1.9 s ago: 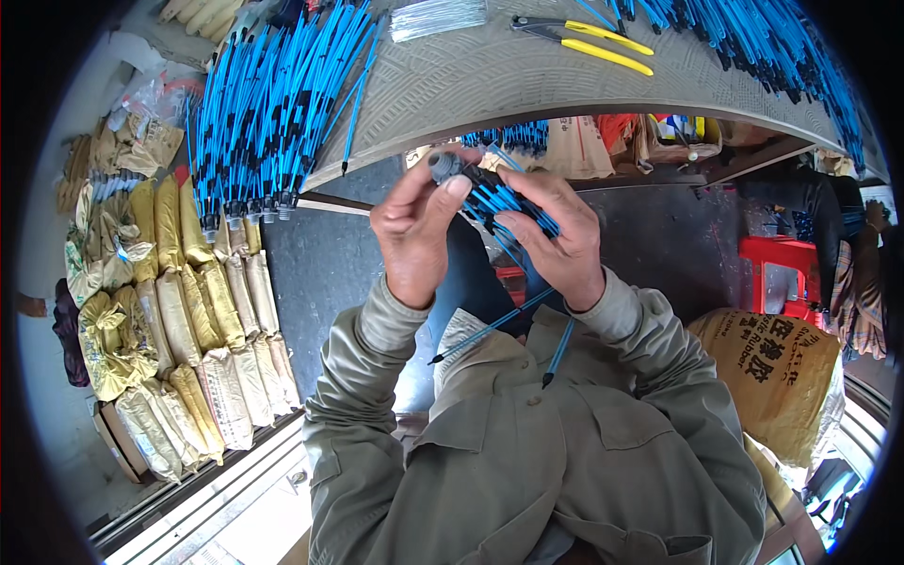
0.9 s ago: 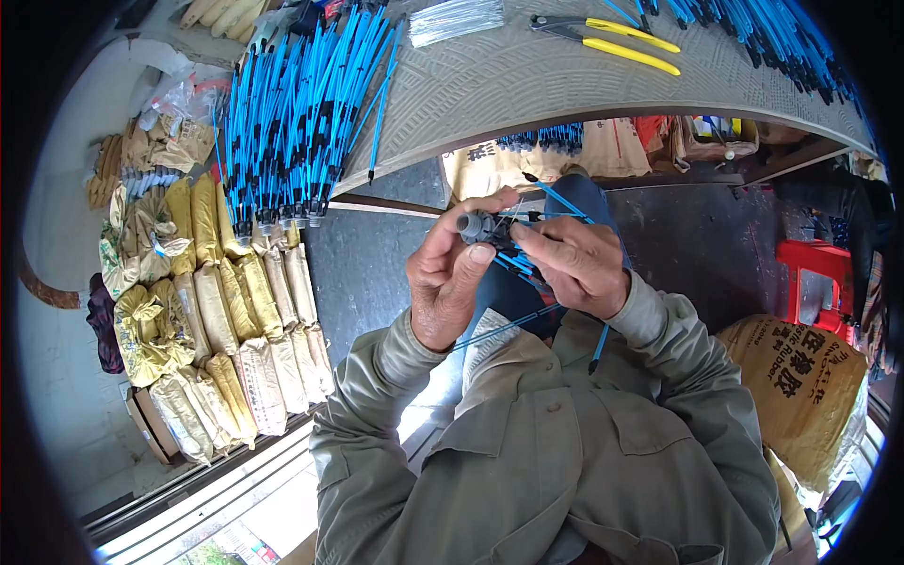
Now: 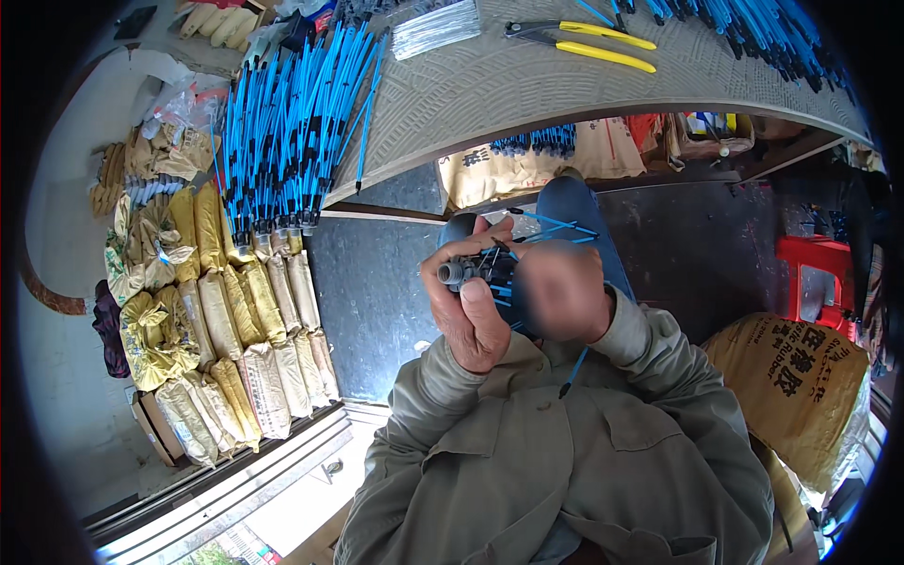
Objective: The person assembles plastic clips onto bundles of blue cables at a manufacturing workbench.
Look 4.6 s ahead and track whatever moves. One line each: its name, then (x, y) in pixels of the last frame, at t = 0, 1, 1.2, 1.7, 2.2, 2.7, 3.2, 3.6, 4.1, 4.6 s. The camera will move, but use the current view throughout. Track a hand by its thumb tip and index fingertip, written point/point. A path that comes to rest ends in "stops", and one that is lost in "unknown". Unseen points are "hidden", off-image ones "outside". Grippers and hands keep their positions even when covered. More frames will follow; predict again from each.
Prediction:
bundle of blue ribs with grey hub: (500, 277) (510, 256) (509, 259) (506, 265) (504, 281) (505, 285) (524, 309) (426, 318) (397, 297) (408, 295)
yellow-handled pliers: (582, 40) (582, 40) (582, 40) (582, 40) (582, 40) (582, 40) (582, 40) (582, 40) (576, 31) (486, 223)
left hand: (479, 282)/(470, 240) (497, 257)/(484, 232) (492, 255)/(475, 232) (484, 253)/(470, 230) (459, 283)/(472, 237) (506, 275)/(488, 253) (551, 297)/(522, 281) (412, 306)/(379, 302) (405, 284)/(390, 270) (424, 291)/(402, 277)
right hand: (522, 266)/(516, 248) (535, 254)/(527, 238) (531, 250)/(521, 230) (523, 260)/(516, 240) (522, 267)/(504, 253) (541, 276)/(509, 266) (557, 310)/(566, 297) (594, 207)/(586, 184) (595, 44)/(607, 34) (488, 203)/(467, 199)

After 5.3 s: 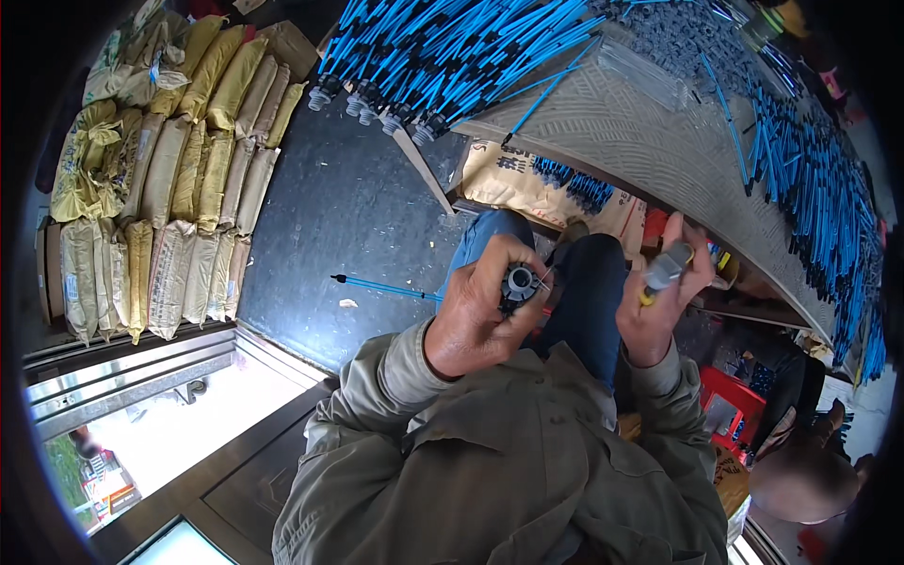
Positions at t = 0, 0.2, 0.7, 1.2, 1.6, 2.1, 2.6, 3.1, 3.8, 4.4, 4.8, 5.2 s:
bundle of blue ribs with grey hub: (518, 287) (521, 307) (529, 303) (519, 284) (513, 277) (516, 300) (514, 327) (524, 319) (527, 311) (528, 317) (537, 325) (537, 338)
yellow-handled pliers: (664, 271) (631, 229) (640, 311) (637, 286) (636, 272) (611, 297) (600, 348) (619, 357) (611, 316) (614, 327) (621, 353) (613, 374)
left hand: (534, 295)/(532, 269) (542, 314)/(542, 292) (548, 304)/(550, 283) (541, 291)/(539, 267) (534, 285)/(530, 263) (532, 308)/(538, 276) (548, 392)/(562, 308) (539, 390)/(573, 312) (568, 359)/(581, 285) (561, 372)/(585, 298) (557, 393)/(581, 309) (538, 414)/(583, 337)
right hand: (634, 252)/(642, 234) (568, 298)/(574, 272) (568, 307)/(579, 299) (634, 263)/(644, 241) (634, 235)/(630, 239) (624, 314)/(644, 282) (622, 395)/(619, 344) (658, 401)/(618, 361) (641, 304)/(641, 282) (641, 331)/(652, 315) (645, 403)/(662, 370) (663, 396)/(645, 399)

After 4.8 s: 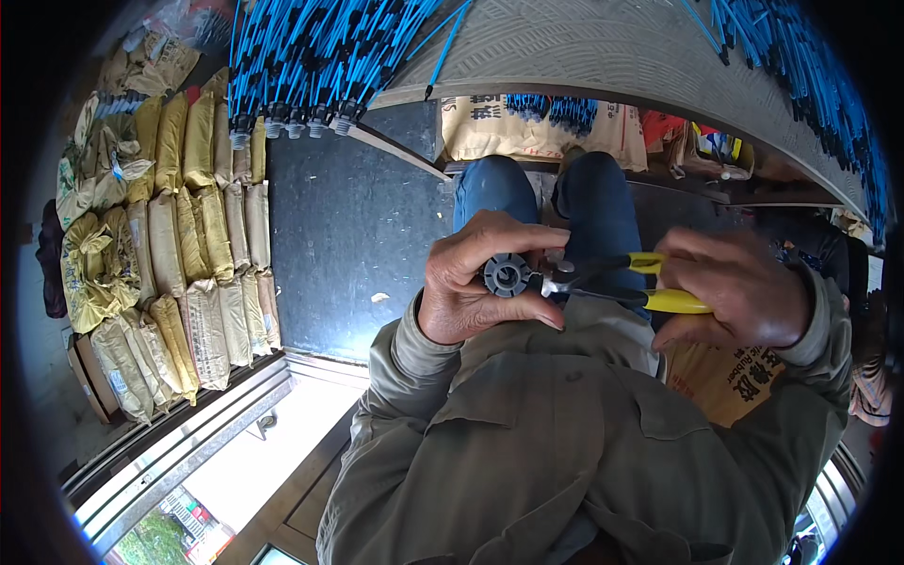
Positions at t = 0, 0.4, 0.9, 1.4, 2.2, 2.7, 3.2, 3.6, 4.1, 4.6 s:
bundle of blue ribs with grey hub: (507, 275) (514, 290) (502, 263) (492, 272) (495, 283) (510, 288) (504, 258) (492, 230) (559, 279) (545, 268)
yellow-handled pliers: (621, 281) (615, 309) (612, 252) (601, 244) (608, 258) (630, 300) (585, 315) (620, 200) (618, 217) (601, 191)
left hand: (553, 345)/(554, 244) (538, 373)/(567, 275) (561, 319)/(548, 234) (556, 325)/(541, 225) (555, 328)/(545, 233) (551, 360)/(555, 255) (526, 353)/(554, 237) (538, 321)/(539, 171) (268, 474)/(204, 384) (481, 320)/(498, 210)
right hand: (666, 334)/(678, 290) (681, 325)/(667, 328) (647, 251)/(640, 224) (633, 229)/(618, 204) (639, 236)/(631, 226) (670, 345)/(675, 332) (640, 326)/(631, 368) (605, 265)/(601, 275) (592, 278)/(580, 261) (569, 262)/(560, 246)

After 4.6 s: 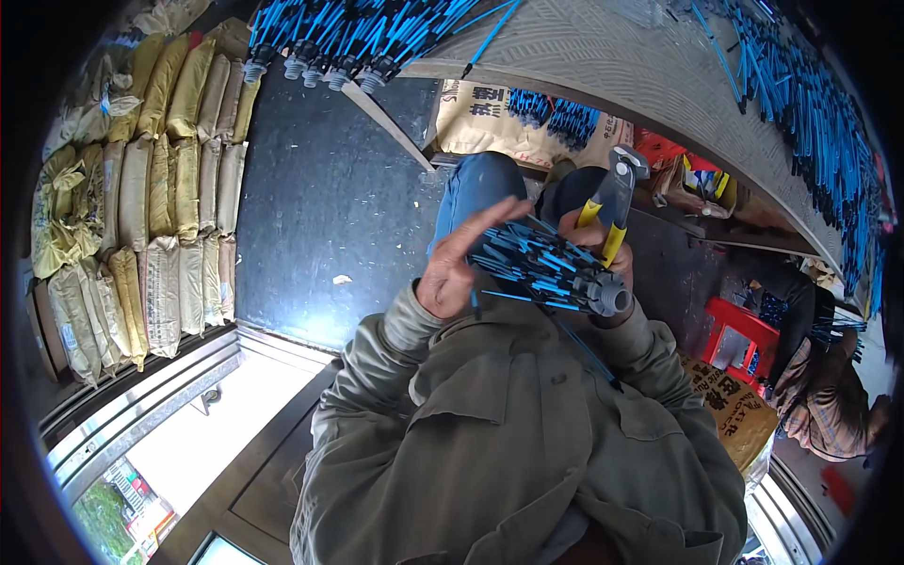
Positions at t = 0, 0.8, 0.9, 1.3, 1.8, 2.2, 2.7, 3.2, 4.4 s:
bundle of blue ribs with grey hub: (544, 268) (565, 270) (563, 274) (554, 294) (536, 315) (531, 325) (525, 322) (528, 320) (526, 332)
yellow-handled pliers: (612, 202) (618, 192) (619, 194) (607, 218) (594, 247) (584, 259) (586, 256) (589, 256) (583, 267)
left hand: (481, 311)/(506, 203) (515, 256)/(529, 234) (500, 251)/(513, 234) (496, 277)/(501, 257) (491, 285)/(507, 269) (468, 305)/(486, 282) (458, 335)/(461, 286) (439, 268)/(451, 246) (429, 257)/(439, 246)
right hand: (568, 266)/(563, 249) (583, 250)/(566, 235) (582, 255)/(565, 242) (573, 273)/(559, 267) (572, 301)/(559, 301) (566, 309)/(554, 316) (564, 304)/(559, 317) (564, 309)/(557, 309) (564, 324)/(555, 323)

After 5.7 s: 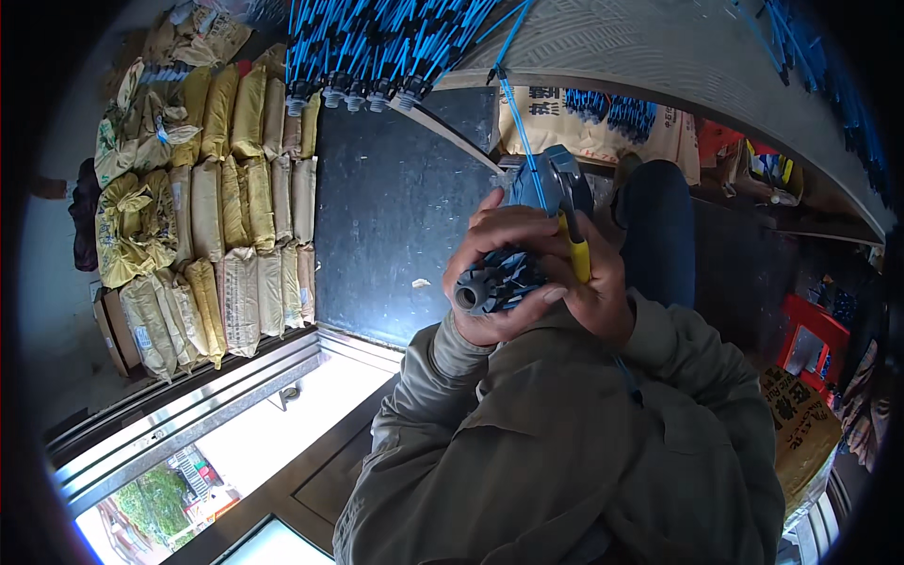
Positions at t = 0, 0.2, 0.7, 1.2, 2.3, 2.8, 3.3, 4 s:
bundle of blue ribs with grey hub: (503, 280) (497, 288) (521, 268) (513, 262) (512, 286) (525, 276) (527, 273) (525, 256)
yellow-handled pliers: (572, 219) (568, 232) (653, 220) (612, 235) (636, 296) (644, 292) (646, 248) (611, 244)
left hand: (562, 279)/(536, 221) (557, 281)/(540, 251) (571, 266)/(551, 244) (558, 261)/(540, 242) (548, 355)/(562, 257) (561, 345)/(573, 252) (585, 327)/(574, 239) (585, 307)/(563, 227)
right hand: (541, 262)/(534, 242) (561, 266)/(550, 244) (634, 204)/(608, 188) (609, 214)/(617, 203) (689, 331)/(651, 287) (695, 327)/(655, 280) (688, 242)/(675, 204) (659, 260)/(655, 226)

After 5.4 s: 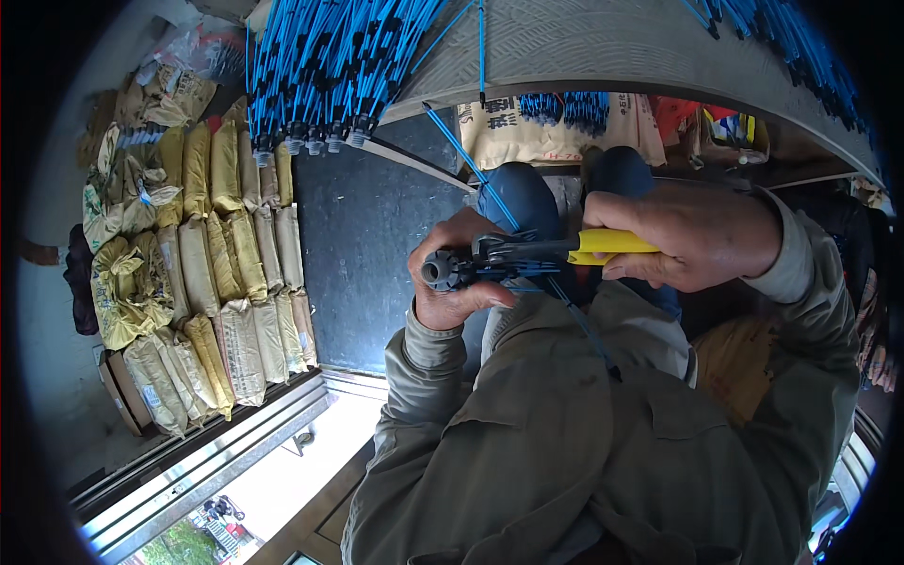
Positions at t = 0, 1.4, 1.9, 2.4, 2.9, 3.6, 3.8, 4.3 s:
bundle of blue ribs with grey hub: (477, 266) (515, 278) (456, 248) (420, 271) (432, 308) (515, 307) (517, 269) (546, 273)
yellow-handled pliers: (568, 250) (613, 254) (642, 41) (646, 50) stops
left hand: (514, 317)/(485, 245) (530, 348)/(535, 246) (388, 255)/(420, 164) (243, 226)/(267, 166) (321, 247)/(346, 222) (420, 309)/(491, 254) (439, 303)/(487, 236) (534, 285)/(529, 277)
right hand: (611, 286)/(600, 253) (673, 283)/(653, 252) (656, 69)/(664, 40) (555, 272)/(524, 219) (447, 337)/(407, 328) (521, 313)/(512, 292) (525, 270)/(523, 253) (538, 275)/(542, 267)

